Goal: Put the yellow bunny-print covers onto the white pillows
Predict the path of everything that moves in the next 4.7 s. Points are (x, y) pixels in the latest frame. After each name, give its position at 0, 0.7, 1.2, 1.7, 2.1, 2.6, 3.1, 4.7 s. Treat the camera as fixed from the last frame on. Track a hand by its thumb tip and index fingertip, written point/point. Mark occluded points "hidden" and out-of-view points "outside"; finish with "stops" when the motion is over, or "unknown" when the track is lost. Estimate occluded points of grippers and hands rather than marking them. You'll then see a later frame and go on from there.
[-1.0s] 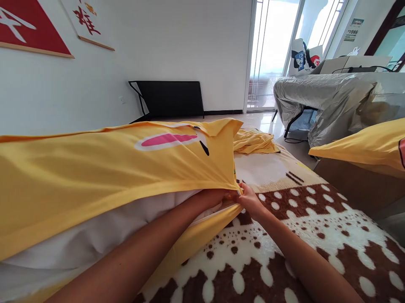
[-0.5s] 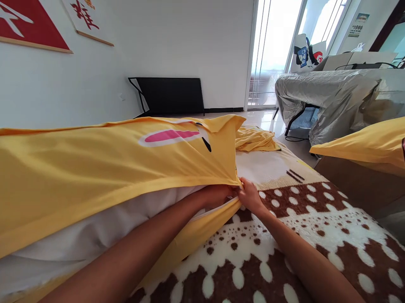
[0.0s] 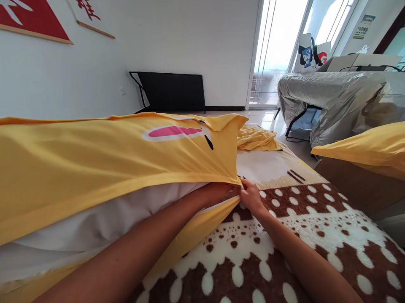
yellow bunny-print pillow cover: (130, 158) (130, 159) (130, 157) (133, 156) (131, 156) (131, 156) (127, 157) (120, 208)
white pillow: (108, 219) (109, 220) (112, 217) (113, 217) (113, 217) (113, 217) (108, 221) (73, 157)
left hand: (236, 192)/(240, 192) (231, 193)/(234, 198) (231, 191)/(234, 189) unknown
right hand: (240, 190)/(236, 190) (235, 188)/(235, 188) (237, 188)/(232, 183) (235, 189)/(236, 191) (234, 186)/(233, 188) (235, 187)/(234, 190) (237, 190)/(235, 190) (234, 184)/(233, 183)

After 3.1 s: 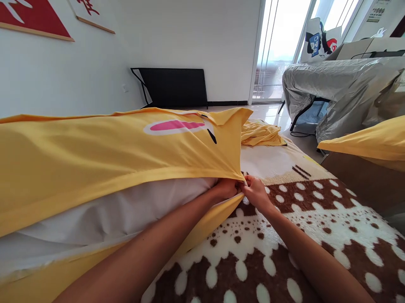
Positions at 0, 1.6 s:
yellow bunny-print pillow cover: (130, 151) (124, 202)
white pillow: (114, 215) (74, 150)
left hand: (237, 187)/(242, 184) (173, 134)/(171, 140)

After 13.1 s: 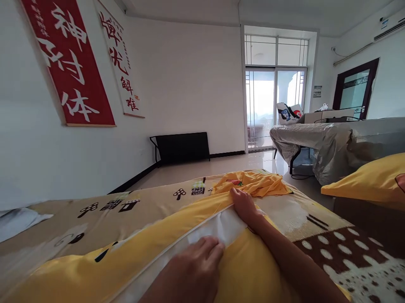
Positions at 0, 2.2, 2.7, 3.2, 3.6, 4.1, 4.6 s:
yellow bunny-print pillow cover: (168, 237) (183, 233) (186, 230) stops
white pillow: (209, 231) (174, 273) (176, 267) (178, 263) (179, 258) (178, 265) (179, 264)
left hand: (205, 266)/(221, 251) (241, 206)/(244, 202) (240, 209)/(243, 205) (243, 210)/(246, 205) (247, 218)/(248, 226) (241, 206)/(246, 202) unknown
right hand: (236, 197)/(233, 197) (249, 201)/(240, 198) stops

